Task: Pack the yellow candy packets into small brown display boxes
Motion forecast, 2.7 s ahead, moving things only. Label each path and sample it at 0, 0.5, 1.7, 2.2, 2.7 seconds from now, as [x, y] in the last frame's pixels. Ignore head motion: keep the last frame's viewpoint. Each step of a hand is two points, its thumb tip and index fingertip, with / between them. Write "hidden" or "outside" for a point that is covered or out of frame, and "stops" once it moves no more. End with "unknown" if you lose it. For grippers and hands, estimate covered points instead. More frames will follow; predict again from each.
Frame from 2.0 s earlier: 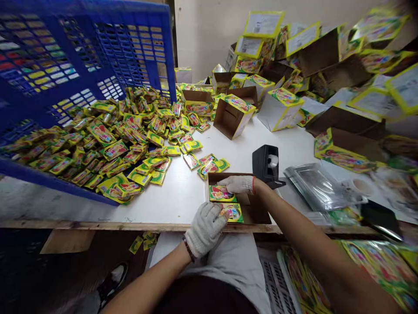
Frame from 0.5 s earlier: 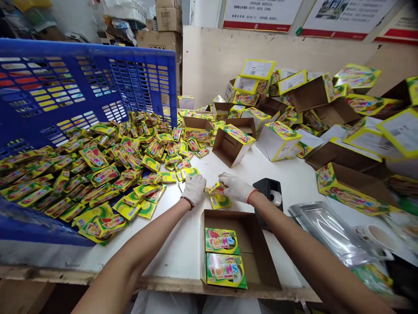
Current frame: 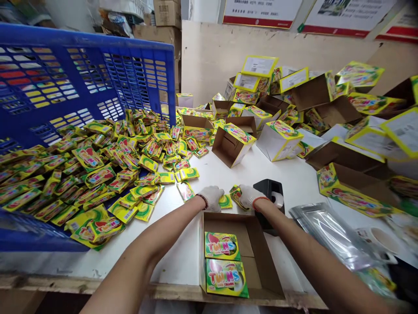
stack of yellow candy packets: [238, 197] hidden [212, 182] [210, 193] [212, 182]
left hand: [220, 208]/[222, 195] [196, 183]/[194, 182] [199, 178]/[205, 178] [201, 181]/[199, 174] unknown

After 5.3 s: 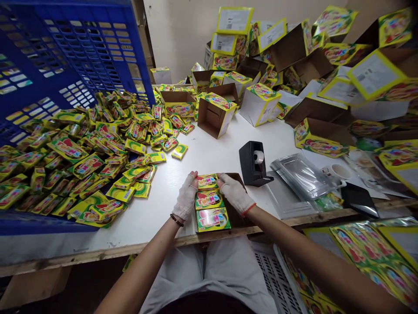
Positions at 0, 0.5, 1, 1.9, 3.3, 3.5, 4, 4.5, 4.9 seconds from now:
stack of yellow candy packets: hidden hidden hidden hidden [123, 187] [126, 204] [168, 215] stops
right hand: [215, 181]/[214, 174] [213, 180]/[208, 177] [217, 169]/[214, 164] [212, 186]/[212, 180] [232, 179]/[227, 177] [197, 208]/[195, 198] [160, 222]/[160, 216] [163, 222]/[169, 216] [160, 222]/[166, 214]

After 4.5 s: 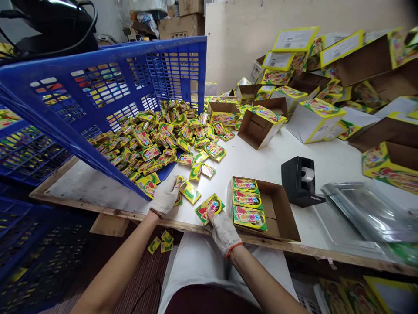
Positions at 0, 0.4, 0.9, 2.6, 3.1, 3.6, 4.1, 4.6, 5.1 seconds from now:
stack of yellow candy packets: [210, 208] [209, 205] [198, 209] [261, 189] [281, 223] [276, 224] [271, 224] [275, 220] [268, 228]
left hand: [181, 185]/[182, 185] [186, 198]/[181, 194] [194, 201]/[198, 200] [256, 197]/[252, 181] [246, 224]/[250, 206] [247, 226]/[252, 206] [251, 230]/[252, 205] stops
right hand: [206, 207]/[208, 207] [204, 205]/[206, 204] [203, 213]/[201, 197] [271, 198]/[261, 190] [268, 211]/[265, 207] unknown

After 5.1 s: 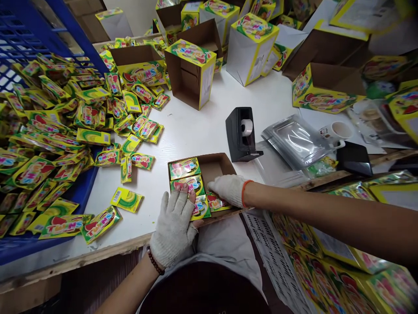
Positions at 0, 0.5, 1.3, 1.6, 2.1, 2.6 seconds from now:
stack of yellow candy packets: [127, 200] [127, 200] [162, 239] [140, 237] [131, 218] [185, 178]
yellow candy packet: [101, 224] [101, 224] [101, 224] [106, 223] [119, 223] hidden
left hand: [196, 216]/[194, 194] [198, 218]/[196, 193] [136, 268]/[145, 209] [103, 233]/[99, 227] [109, 224]/[118, 211] [151, 228]/[150, 201]
right hand: [224, 199]/[214, 191] [220, 204]/[212, 198] [170, 231]/[161, 229] [142, 235]/[141, 233] [135, 231]/[128, 221] [183, 192]/[177, 181]

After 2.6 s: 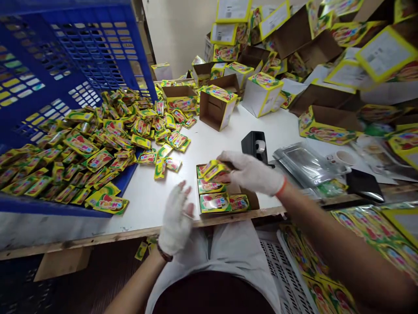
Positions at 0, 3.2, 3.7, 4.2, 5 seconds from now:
stack of yellow candy packets: [216, 171] [233, 188] stops
stack of yellow candy packets: hidden [228, 159] [231, 169] [231, 173] [230, 178]
bunch of yellow candy packets: [167, 167] [171, 165] [214, 174] [211, 173] [221, 182]
left hand: [189, 204]/[187, 186] [176, 168]/[176, 159] [217, 171]/[213, 171] [215, 179]/[208, 175] [230, 187]/[215, 173]
right hand: [215, 180]/[210, 172] [225, 155]/[221, 152] [237, 165]/[231, 165] unknown

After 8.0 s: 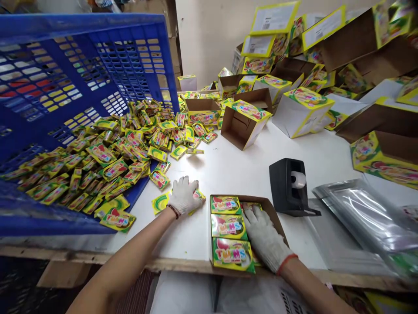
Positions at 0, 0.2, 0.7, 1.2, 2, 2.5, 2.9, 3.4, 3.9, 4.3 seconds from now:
stack of yellow candy packets: [191, 197] [187, 211] [192, 271] [182, 264] [186, 241] [169, 243] [172, 236] [212, 258] [272, 260] [266, 250]
yellow-green candy packet: [161, 203] [154, 218] stops
left hand: [204, 198]/[197, 184] [192, 220]/[184, 201] [180, 227]/[188, 228] [171, 226]/[177, 220] [173, 232]/[173, 209] [168, 225]/[172, 217] [167, 223]/[168, 210] [179, 235]/[185, 215] [233, 267]/[237, 241] [234, 265]/[237, 241]
right hand: [253, 228]/[239, 213] [253, 223]/[240, 210] [198, 282]/[195, 244] [180, 272]/[184, 254] [182, 239]/[180, 227] [173, 257]/[172, 230] [175, 248]/[173, 220] [212, 271]/[203, 231] [269, 259]/[255, 246] [254, 247]/[254, 242]

